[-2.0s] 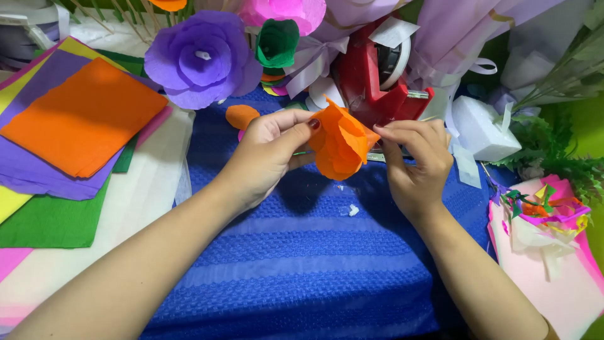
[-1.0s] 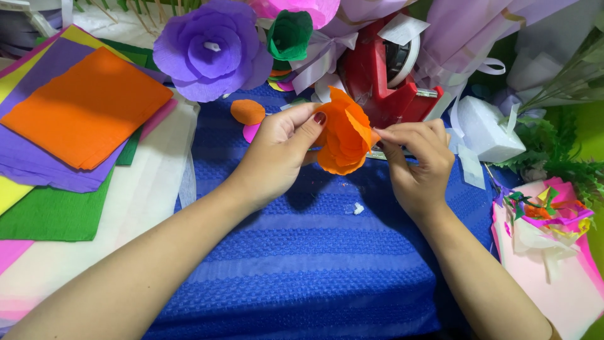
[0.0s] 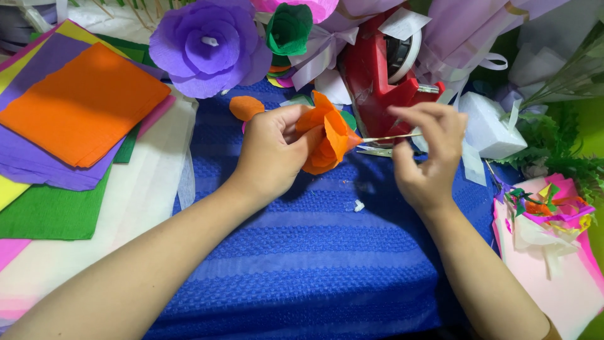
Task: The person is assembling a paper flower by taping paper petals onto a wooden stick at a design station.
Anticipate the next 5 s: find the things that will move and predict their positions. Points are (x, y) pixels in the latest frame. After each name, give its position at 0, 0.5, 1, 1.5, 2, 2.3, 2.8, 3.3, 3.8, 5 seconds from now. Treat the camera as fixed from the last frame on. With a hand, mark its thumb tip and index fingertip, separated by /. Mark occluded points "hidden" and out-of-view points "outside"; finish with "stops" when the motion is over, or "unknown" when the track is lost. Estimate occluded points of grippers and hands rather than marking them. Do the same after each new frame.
orange paper flower on a stick: (328, 136) (341, 204) (344, 202) (345, 203) (346, 198) (342, 192) (339, 186) (337, 188) (332, 187) (331, 106)
left hand: (328, 128)/(335, 119) (353, 186)/(354, 187) (355, 191)/(349, 187) (352, 198)/(344, 192) (352, 199)/(340, 191) (350, 184)/(340, 181) (354, 186)/(342, 181) (353, 178)/(350, 172) (347, 170)/(345, 168) (309, 108)/(311, 103)
right hand: (400, 133)/(392, 111) (428, 76)/(411, 87) (428, 97)/(421, 113) (418, 103)/(417, 124) (377, 140)/(374, 140) (355, 171)/(344, 163) (348, 180)/(342, 148) (354, 169)/(354, 148) (364, 157)/(354, 146) (375, 128)/(369, 129)

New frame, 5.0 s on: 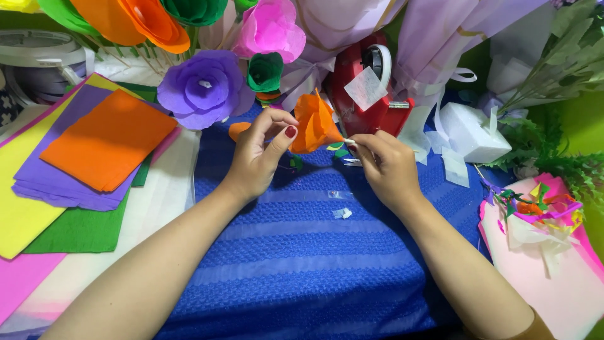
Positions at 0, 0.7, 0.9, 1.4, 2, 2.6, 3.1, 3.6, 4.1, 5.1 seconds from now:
orange paper flower on a stick: (314, 125) (311, 129) (310, 127) (308, 132) (306, 135) (322, 115) (412, 205) (412, 221) (405, 134) (359, 232)
left hand: (293, 128)/(295, 124) (312, 150)/(309, 143) (314, 146)/(312, 141) (325, 164)/(306, 132) (318, 147)/(301, 148) (304, 155)/(291, 112) (300, 145)/(297, 119) (271, 132)/(273, 125) (269, 118)/(271, 117) (336, 186)/(350, 189)
right hand: (356, 141)/(352, 142) (351, 145)/(347, 143) (351, 145)/(348, 143) (354, 144)/(353, 143) (351, 147)/(351, 147) (363, 140)/(367, 141) (395, 156)/(358, 184) (390, 166)/(376, 182) (396, 159)/(376, 146) (338, 175)/(332, 170)

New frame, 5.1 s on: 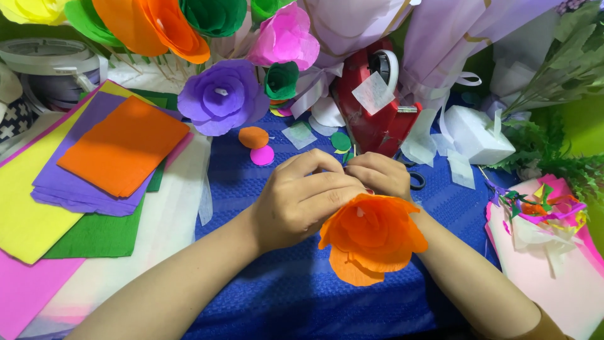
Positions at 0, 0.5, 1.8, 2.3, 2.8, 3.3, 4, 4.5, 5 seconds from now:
orange paper flower on a stick: (372, 236) (382, 219) (145, 110) outside (3, 30) (29, 3) (35, 5) (65, 21) (47, 27)
left hand: (352, 193)/(365, 195) (359, 185)/(363, 185) (22, 96)/(101, 106) outside (76, 45)/(92, 57) (84, 42)/(115, 63) (61, 16)/(91, 52) (89, 50)/(117, 48) (69, 32)/(90, 69)
right hand: (349, 180)/(342, 175) (349, 186)/(344, 178) (359, 152)/(354, 143) (361, 153)/(354, 146) (362, 153)/(354, 148) stops

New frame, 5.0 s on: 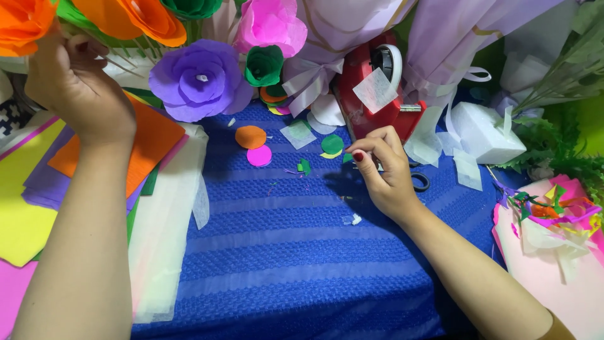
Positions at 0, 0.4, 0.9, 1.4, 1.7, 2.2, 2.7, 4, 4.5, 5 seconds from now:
orange paper flower on a stick: (26, 26) (38, 28) (40, 56) (61, 112) stops
bunch of wooden sticks: hidden hidden hidden hidden hidden hidden hidden outside (545, 23) (351, 140)
left hand: (53, 31)/(79, 69) (78, 46)/(99, 69) (111, 64)/(123, 80) (143, 85)/(97, 77) (156, 119)/(140, 126) (264, 149)/(247, 165) (287, 150)/(287, 171) (276, 147)/(292, 152) (297, 144)/(299, 122) (305, 149)/(305, 123)
right hand: (358, 152)/(348, 151) (357, 152)/(347, 151) (359, 152)/(347, 151) (354, 151)/(346, 151) (353, 150)/(346, 153) (406, 135)/(386, 154) (477, 105)/(453, 102) outside outside (414, 123)/(417, 118)

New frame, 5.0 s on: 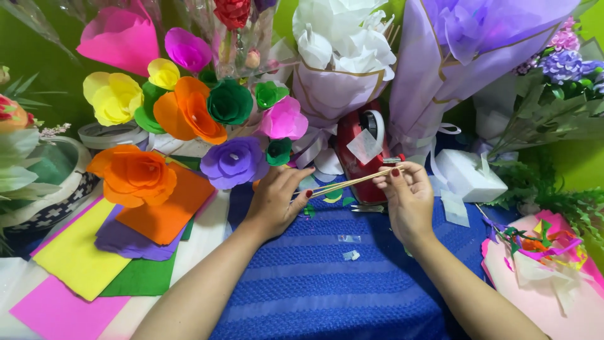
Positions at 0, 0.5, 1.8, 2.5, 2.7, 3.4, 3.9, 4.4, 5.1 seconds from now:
bunch of wooden sticks: (347, 183) (324, 198) (320, 210) (333, 213) (341, 218) stops
white tissue paper rectangle: (454, 209) (454, 209) (454, 209) (454, 209) (454, 209) (398, 203) (349, 198) (348, 212) (348, 212)
left hand: (311, 192)/(310, 171) (299, 195)/(304, 194) (295, 202)/(296, 201) (299, 200)/(298, 197) (303, 201)/(298, 200) (322, 185)/(307, 192) (312, 176)/(302, 191) (295, 169)/(295, 181) (298, 170)/(296, 183)
right hand: (396, 168)/(400, 164) (358, 195)/(359, 191) (343, 217)/(340, 214) (364, 194)/(366, 204) (419, 178)/(414, 188) (457, 181)/(456, 178) (372, 196)/(359, 185) (413, 181)/(412, 172) (406, 175)/(415, 175)

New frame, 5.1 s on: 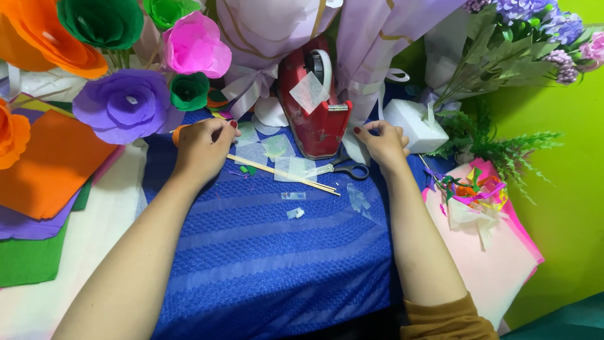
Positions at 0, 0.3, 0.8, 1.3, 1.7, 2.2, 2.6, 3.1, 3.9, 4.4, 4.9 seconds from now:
single wooden stick: hidden hidden hidden hidden hidden hidden hidden hidden (248, 155) (259, 154) (277, 194)
white tissue paper square: (309, 93) (309, 93) (309, 93) (309, 93) (309, 93) (309, 93) (310, 89) (243, 137) (219, 115) (226, 112) (250, 121)
white tissue paper circle: (357, 144) (411, 110) (420, 111) (389, 112) (360, 101) stops
small white tissue paper square: (382, 136) (382, 136) (382, 136) (358, 139) (403, 117) (270, 136) hidden hidden (282, 136) stops
left hand: (236, 124)/(235, 140) (237, 123)/(237, 141) (239, 124)/(239, 141) (239, 125)/(239, 142) (242, 126)/(241, 143) (244, 129)/(243, 143) (243, 128)/(242, 142) (243, 135)/(247, 129) (220, 113)/(212, 126) (217, 123)/(215, 128) (254, 130)/(247, 130)
right hand: (356, 129)/(365, 129) (432, 114)/(433, 120) (431, 110)/(428, 116) (360, 141)/(388, 117) (405, 118)/(434, 112) (285, 152)/(279, 135) (280, 127)/(298, 102) (268, 144)/(249, 136) (268, 165)/(271, 163) (277, 132)/(278, 135) (340, 96)/(331, 102)

